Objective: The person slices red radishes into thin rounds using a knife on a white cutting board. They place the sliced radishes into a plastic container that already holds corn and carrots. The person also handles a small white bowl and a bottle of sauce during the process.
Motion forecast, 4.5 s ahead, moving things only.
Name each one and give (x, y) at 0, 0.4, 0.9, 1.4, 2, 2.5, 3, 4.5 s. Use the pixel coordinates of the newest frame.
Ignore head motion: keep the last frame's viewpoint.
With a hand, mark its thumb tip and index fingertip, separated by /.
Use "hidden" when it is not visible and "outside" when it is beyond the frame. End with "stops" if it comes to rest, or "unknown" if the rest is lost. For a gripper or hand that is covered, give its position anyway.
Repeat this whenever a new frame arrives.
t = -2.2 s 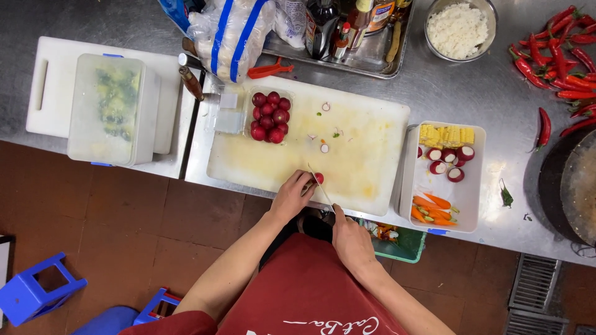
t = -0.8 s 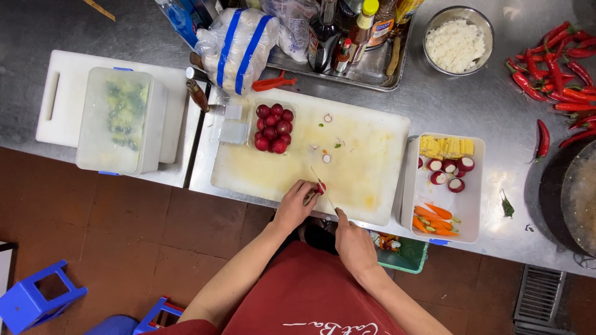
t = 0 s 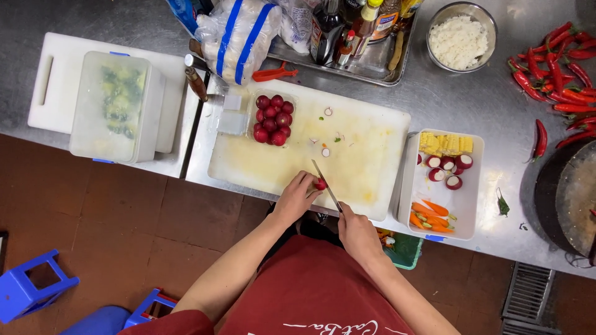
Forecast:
kitchen knife: (330, 190) (329, 195) (333, 201) (329, 197) (330, 205) (331, 205) (328, 200) (334, 200)
right hand: (342, 218)/(340, 205) (341, 220)/(339, 209) (346, 228)/(344, 213) (341, 221)/(340, 210) (345, 239)/(342, 220) (346, 240)/(344, 219) (344, 235)/(341, 216) (345, 228)/(344, 214)

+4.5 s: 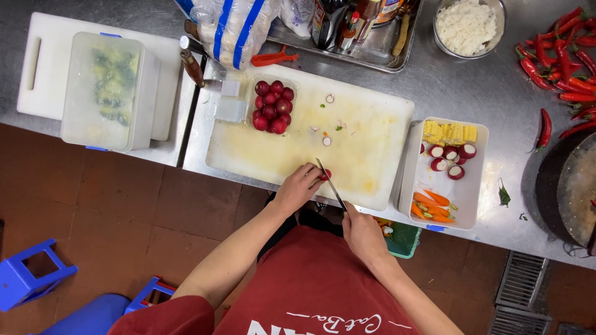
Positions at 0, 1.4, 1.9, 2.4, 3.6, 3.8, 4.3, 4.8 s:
kitchen knife: (334, 190) (333, 196) (334, 198) (334, 197) (357, 180) (359, 181) (355, 167) (375, 186)
left hand: (321, 181)/(319, 178) (321, 181)/(319, 178) (321, 181)/(318, 180) (320, 179)/(318, 180) (328, 170)/(327, 171) (325, 148)/(324, 146) (356, 178)/(355, 168) (330, 158)/(334, 145)
right hand: (346, 218)/(345, 203) (347, 230)/(344, 211) (347, 233)/(344, 211) (346, 229)/(343, 208) (364, 213)/(364, 196) (364, 214)/(367, 195) (358, 200)/(362, 178) (375, 218)/(382, 203)

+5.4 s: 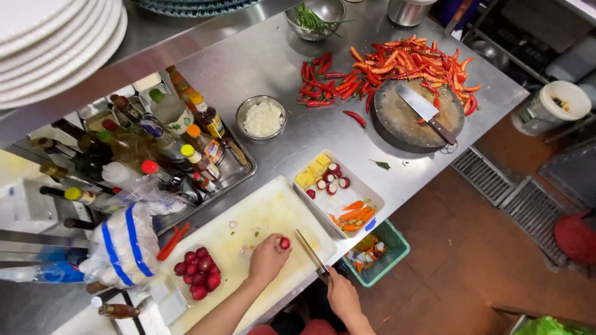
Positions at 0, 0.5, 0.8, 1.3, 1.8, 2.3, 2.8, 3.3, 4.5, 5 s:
kitchen knife: (314, 256) (317, 253) (315, 255) (316, 253) (317, 252) (313, 253) (315, 252) (308, 253) (278, 287) (272, 277)
red radish: (284, 243) (310, 191) (338, 178) stops
red radish: hidden hidden hidden hidden (182, 282) (229, 263) (244, 262) (260, 274) stops
left hand: (289, 250)/(284, 240) (310, 191)/(313, 183) (267, 267)/(268, 261) (193, 292)/(185, 283) (195, 276)/(187, 274) (220, 260)/(234, 257) (241, 268)/(243, 252) (267, 281)/(257, 265) (265, 274)/(258, 272) (265, 275)/(256, 271)
right hand: (331, 278)/(326, 266) (331, 275)/(328, 263) (329, 279)/(327, 267) (333, 277)/(329, 264) (334, 281)/(329, 264) (329, 278)/(326, 265) (330, 280)/(327, 265) (324, 278)/(321, 268) (295, 312)/(292, 308) (289, 299)/(286, 287)

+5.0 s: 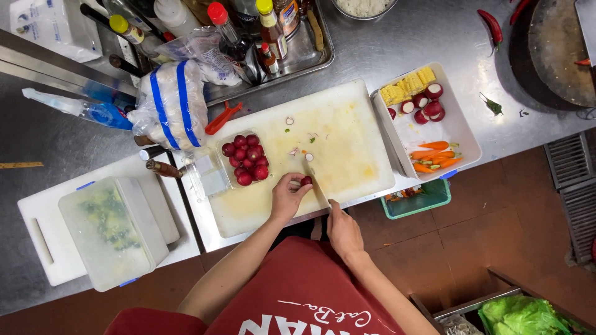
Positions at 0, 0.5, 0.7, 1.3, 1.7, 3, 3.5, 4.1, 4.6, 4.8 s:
kitchen knife: (319, 190) (336, 182) (333, 185) (360, 185) (382, 176) (364, 185) (363, 186) (365, 191) (366, 192) (369, 196)
red radish: (305, 181) (307, 182) (308, 183) (311, 185) (350, 180) stops
small radish end slice: hidden (329, 161) (320, 162) (293, 152) stops
left hand: (312, 185)/(302, 177) (309, 187)/(313, 177) (311, 191)/(317, 174) (311, 195)/(306, 170) (354, 184)/(350, 170) (347, 184)/(347, 188) stops
right hand: (331, 217)/(330, 204) (346, 217)/(348, 192) (346, 217)/(341, 191) (377, 220)/(374, 197) (396, 200)/(393, 185) (387, 204)/(380, 197) (386, 203)/(380, 196) (389, 215)/(380, 203) (392, 216)/(382, 202) (396, 221)/(387, 205)

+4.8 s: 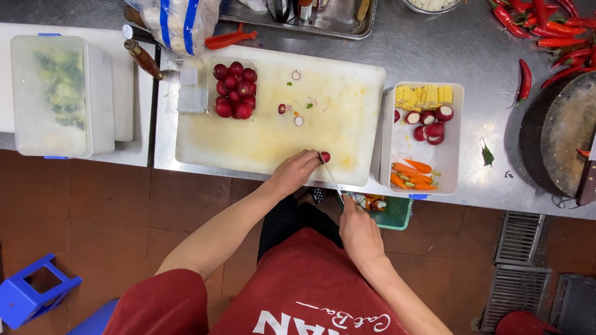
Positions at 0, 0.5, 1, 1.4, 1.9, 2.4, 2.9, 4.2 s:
kitchen knife: (333, 181) (329, 170) (346, 162) (335, 168) (334, 175) (335, 178) (333, 182) (341, 169)
right hand: (346, 215)/(345, 197) (340, 201)/(340, 186) (354, 195)/(354, 182) (347, 198)/(347, 185) (352, 204)/(346, 191) (355, 207)/(350, 194) (354, 216)/(349, 198) (357, 205)/(354, 187)

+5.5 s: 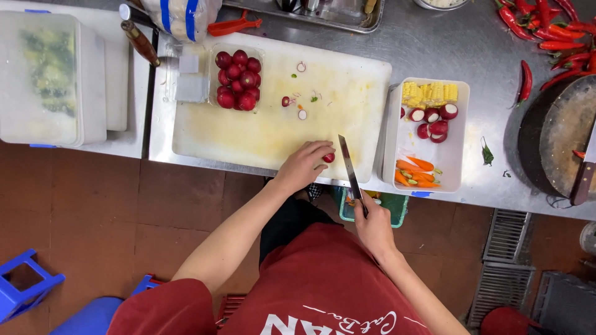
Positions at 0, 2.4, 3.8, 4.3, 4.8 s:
kitchen knife: (349, 168) (349, 161) (331, 145) (326, 148) (324, 166)
red radish: hidden (292, 59) (312, 145) stops
left hand: (324, 165)/(332, 152) (279, 64)/(288, 36) (318, 154)/(313, 139) stops
right hand: (358, 204)/(358, 190) (356, 188)/(357, 174) (330, 175)/(329, 171) (326, 178)/(325, 173) (323, 198)/(321, 194)

